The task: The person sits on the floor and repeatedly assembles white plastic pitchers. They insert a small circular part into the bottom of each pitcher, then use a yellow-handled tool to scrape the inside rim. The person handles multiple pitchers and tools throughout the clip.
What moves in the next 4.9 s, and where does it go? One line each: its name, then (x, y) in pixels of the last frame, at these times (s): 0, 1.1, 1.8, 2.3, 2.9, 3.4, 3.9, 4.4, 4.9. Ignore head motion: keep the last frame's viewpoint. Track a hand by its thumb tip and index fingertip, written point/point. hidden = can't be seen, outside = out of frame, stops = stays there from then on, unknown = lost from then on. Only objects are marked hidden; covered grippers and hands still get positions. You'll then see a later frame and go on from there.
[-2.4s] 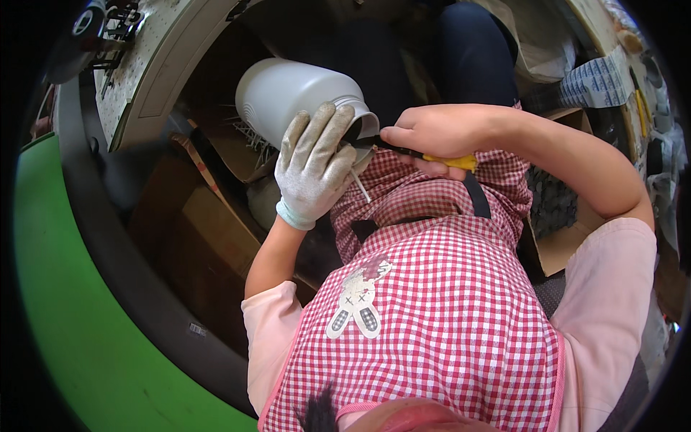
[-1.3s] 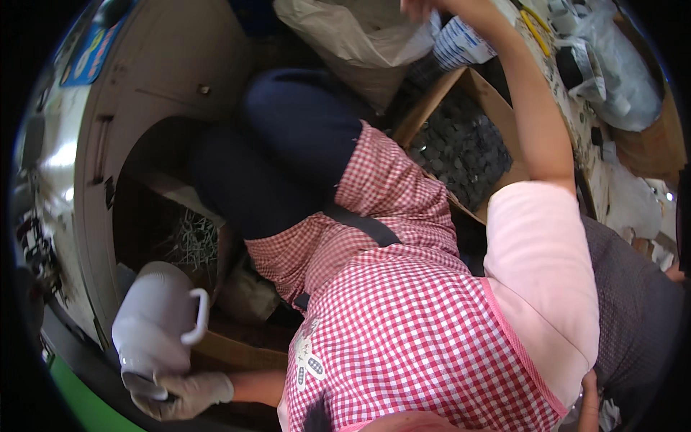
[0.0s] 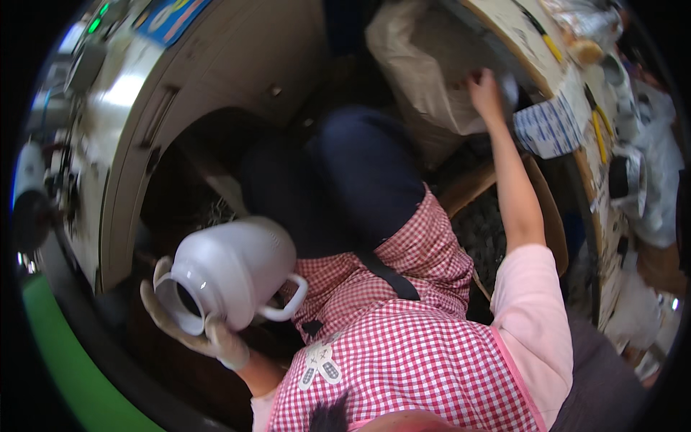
white plastic pitcher: (229, 272) (267, 302) (280, 236) (339, 188) (350, 186) (358, 181) (353, 180) (305, 173) (315, 197)
left hand: (213, 315)/(143, 282) (329, 309)/(234, 310) (200, 266)/(240, 244) (304, 228)/(315, 192) (302, 239)/(327, 190) (302, 239)/(328, 197) (292, 232)/(308, 199) (273, 236)/(279, 211) (274, 250)/(288, 222)
right hand: (468, 72)/(471, 72) (315, 318)/(293, 315) (380, 155)/(365, 143) (38, 190)/(47, 124) unknown

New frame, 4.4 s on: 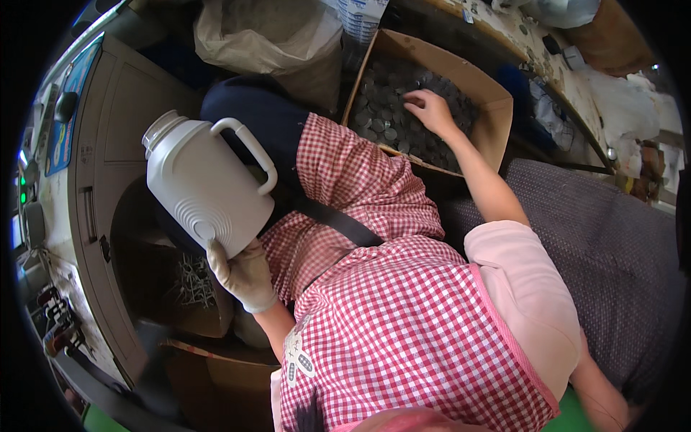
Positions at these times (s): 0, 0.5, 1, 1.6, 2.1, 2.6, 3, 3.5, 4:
white plastic pitcher: (207, 184) (210, 190) (195, 192) (207, 188) (201, 199) (199, 196) (183, 194) (178, 207) (188, 220)
small dark gray disc: hidden (374, 94) (227, 205) (240, 201) (225, 213) (215, 214) (189, 218) stops
left hand: (214, 248)/(210, 227) (206, 252)/(207, 224) (226, 225)/(222, 204) (236, 216)/(223, 206) (223, 226)/(212, 216) (225, 224)/(209, 213) (190, 217)/(182, 205) (182, 241)/(188, 222) (188, 249)/(191, 224)
right hand: (407, 105)/(407, 97) (382, 91)/(373, 88) (228, 199)/(235, 195) (229, 199)/(247, 178) (219, 205)/(242, 171) (221, 213)/(241, 173) outside outside (202, 188)/(180, 185)

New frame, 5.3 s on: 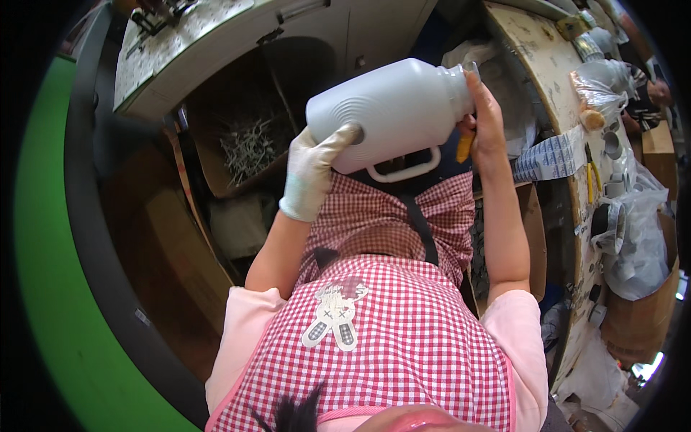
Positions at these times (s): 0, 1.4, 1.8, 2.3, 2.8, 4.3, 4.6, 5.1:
white plastic pitcher: (389, 113) (131, 11) outside stops
white plastic pitcher: hidden (187, 248) (187, 248) (187, 248) (192, 252) (326, 105) (322, 131) (316, 137)
yellow-handled knife: (465, 140) (562, 87) (562, 87) (562, 87) hidden (416, 83) (438, 112) (416, 202)
white plastic sprue: hidden hidden hidden hidden hidden (329, 147) (355, 181) (360, 217)
left hand: (347, 131)/(347, 122) (108, 11)/(111, 17) (114, 55)/(114, 52) (207, 157)/(209, 151) (189, 237)/(181, 221) (345, 159)/(322, 127) (356, 178)/(343, 152) (361, 193)/(341, 188)
right hand: (471, 80)/(452, 81) (477, 100)/(479, 90) (491, 122)/(490, 114) (525, 148)/(512, 137) (463, 122)/(449, 119) (468, 102)/(453, 86) (385, 134)/(398, 126) (377, 191)/(391, 217)

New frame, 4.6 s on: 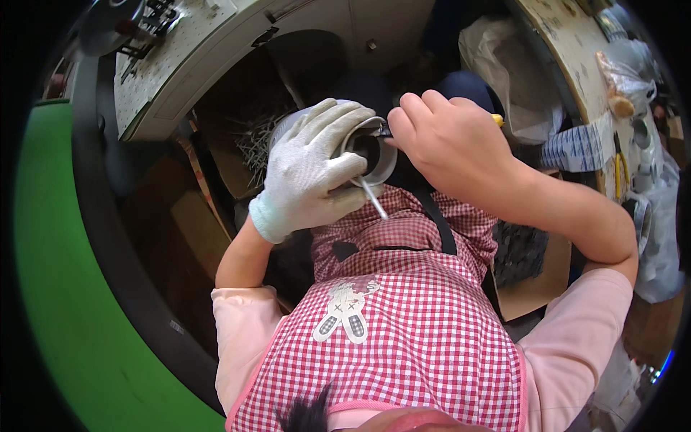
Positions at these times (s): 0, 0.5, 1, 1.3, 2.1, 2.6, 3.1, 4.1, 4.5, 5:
white plastic pitcher: (108, 24) (108, 24) (108, 24) (108, 24) (108, 24) (108, 24) (108, 24) hidden outside hidden
white plastic pitcher: (329, 146) (326, 146) (203, 156) (195, 133) (330, 118) (357, 129) (367, 130) (334, 132) (336, 120) (326, 120)
yellow-handled knife: (453, 125) (432, 213) (565, 118) (597, 90) stops
gray plastic ring: hidden hidden hidden hidden (523, 92) (376, 150) (386, 156) hidden hidden hidden
white plastic sprue: (369, 194) (378, 224) hidden hidden hidden hidden hidden hidden hidden hidden
left hand: (370, 189)/(354, 166) (378, 199)/(357, 197) (174, 167)/(131, 176) (160, 156)/(118, 168) (359, 166)/(262, 70) (399, 182)/(349, 86) (398, 186)/(372, 94) (283, 177)/(303, 148) (273, 141)/(291, 132) (274, 147)/(287, 137)
right hand: (398, 139)/(413, 130) (395, 196)/(409, 223) (561, 61)/(564, 59) (565, 61)/(573, 56) (516, 101)/(514, 101) (401, 179)/(368, 153) (409, 199)/(403, 183) unknown

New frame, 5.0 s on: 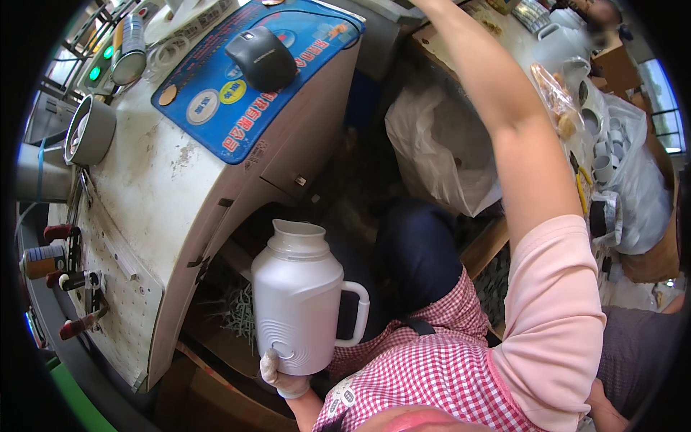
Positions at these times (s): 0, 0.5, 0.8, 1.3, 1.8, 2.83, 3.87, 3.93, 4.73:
white plastic pitcher: (297, 300) (355, 313) (371, 301) (378, 314) (361, 301) (358, 305) (342, 319) stops
yellow-handled knife: (554, 147) (554, 147) (554, 147) (554, 147) (554, 147) (554, 147) (547, 122) (543, 157) hidden
small dark gray disc: hidden hidden hidden (483, 273) (392, 333) (361, 330) (349, 333) (352, 333) (357, 329)
left hand: (271, 352)/(274, 334) (332, 368)/(308, 345) (350, 338)/(334, 317) (376, 347)/(360, 331) (373, 340)/(370, 318) (357, 337)/(349, 326) (335, 357)/(334, 332) (340, 358)/(339, 334) (343, 351)/(347, 326)
right hand: outside (512, 259)/(508, 259) (479, 262)/(484, 251) (492, 276)/(487, 268) (400, 335)/(401, 331) (375, 339)/(399, 303) (544, 97)/(539, 88) (540, 123)/(524, 111) (403, 333)/(369, 328)

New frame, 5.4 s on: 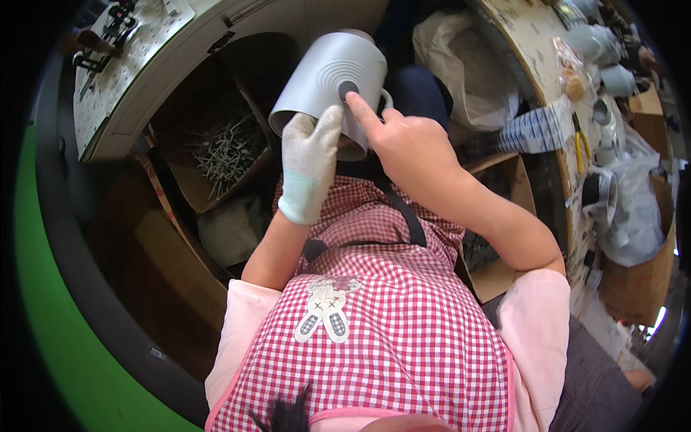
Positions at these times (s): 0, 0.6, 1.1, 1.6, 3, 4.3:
white plastic pitcher: (333, 92) (357, 84) (261, 100) hidden hidden hidden
yellow-handled knife: hidden (443, 116) hidden hidden hidden (508, 66)
small dark gray disc: (348, 92) (337, 118) (286, 150) hidden hidden hidden
left hand: (334, 104)/(341, 99) (332, 124)/(328, 103) (218, 152)/(203, 132) unknown
right hand: (390, 138)/(355, 93) (439, 52)/(421, 56) (459, 20)/(459, 9) (519, 46)/(527, 41) (462, 85)/(473, 66) (453, 223)/(444, 223)

